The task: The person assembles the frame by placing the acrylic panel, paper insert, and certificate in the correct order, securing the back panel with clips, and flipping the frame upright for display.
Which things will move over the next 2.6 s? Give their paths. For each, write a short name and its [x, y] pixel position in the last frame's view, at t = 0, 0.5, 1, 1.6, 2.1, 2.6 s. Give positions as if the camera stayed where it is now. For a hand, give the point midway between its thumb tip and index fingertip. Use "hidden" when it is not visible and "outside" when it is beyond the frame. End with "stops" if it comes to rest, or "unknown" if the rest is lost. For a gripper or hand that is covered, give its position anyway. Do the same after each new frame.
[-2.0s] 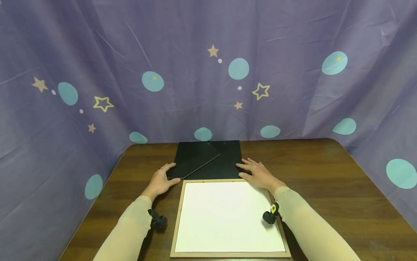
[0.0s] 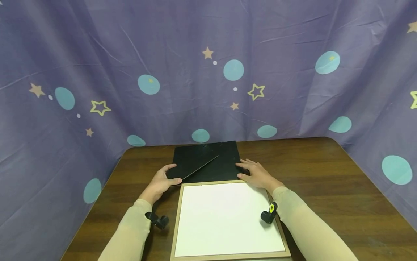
black back panel with stand: [205, 162] [205, 162] [208, 158] [207, 156] [208, 147] [221, 162]
left hand: [174, 172] [172, 169] [172, 169] [170, 173] [168, 164] [177, 181]
right hand: [233, 170] [233, 169] [235, 167] [236, 166] [241, 160] [259, 171]

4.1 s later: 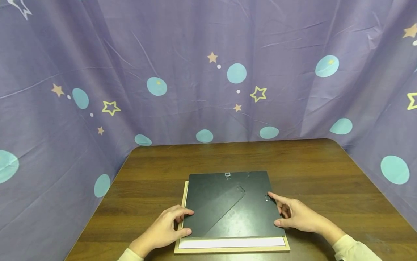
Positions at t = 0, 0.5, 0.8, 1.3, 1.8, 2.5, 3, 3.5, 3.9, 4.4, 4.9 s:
light wooden picture frame: [231, 214] [231, 214] [231, 214] [230, 212] [229, 198] [230, 200] [230, 200] [230, 200] [230, 200] [230, 195] [230, 194]
left hand: [188, 223] [186, 228] [185, 231] [185, 230] [188, 213] [188, 218] [190, 219] [193, 223] [193, 221] [194, 215] [195, 212]
right hand: [266, 207] [266, 211] [266, 214] [266, 214] [262, 199] [263, 203] [263, 206] [262, 215] [262, 217] [261, 212] [260, 209]

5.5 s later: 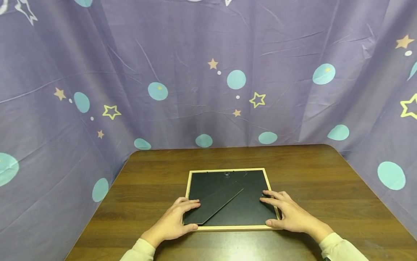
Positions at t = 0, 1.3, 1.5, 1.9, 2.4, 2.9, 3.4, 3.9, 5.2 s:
left hand: [195, 215] [187, 203] [187, 203] [185, 203] [185, 206] unknown
right hand: [258, 211] [252, 192] [252, 192] unknown

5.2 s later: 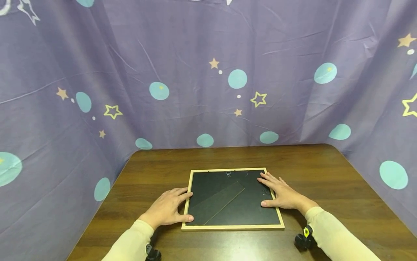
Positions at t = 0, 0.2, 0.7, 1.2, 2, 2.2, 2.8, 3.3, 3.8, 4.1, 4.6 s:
left hand: [188, 205] [188, 205] [189, 196] [202, 183] [205, 183] stops
right hand: [255, 191] [255, 191] [251, 186] [238, 178] [231, 178] stops

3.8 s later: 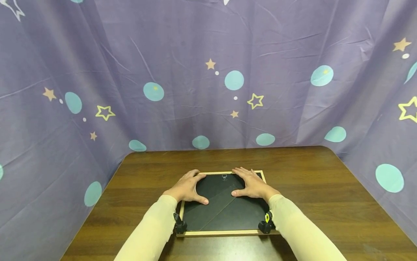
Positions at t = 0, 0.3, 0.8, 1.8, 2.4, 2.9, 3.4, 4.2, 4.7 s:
left hand: [202, 188] [202, 188] [201, 187] [185, 202] unknown

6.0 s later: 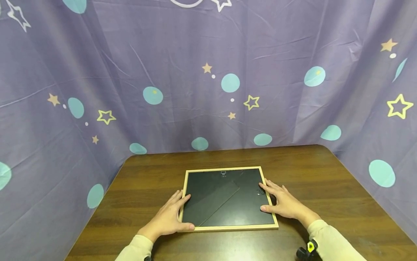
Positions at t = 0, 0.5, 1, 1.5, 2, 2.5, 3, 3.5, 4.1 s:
black back panel with stand: [227, 197] [226, 192] [228, 185] [229, 177] [228, 174] [228, 174] [230, 167] [230, 172] [226, 181]
light wooden picture frame: [227, 198] [226, 192] [228, 185] [229, 177] [228, 174] [228, 174] [230, 167] [230, 171] [226, 179]
left hand: [188, 211] [189, 207] [189, 202] [191, 196] [191, 194] [191, 194] [191, 192] [186, 199] [182, 212]
right hand: [255, 196] [256, 191] [256, 186] [258, 180] [256, 178] [256, 177] [258, 174] [261, 176] [272, 170]

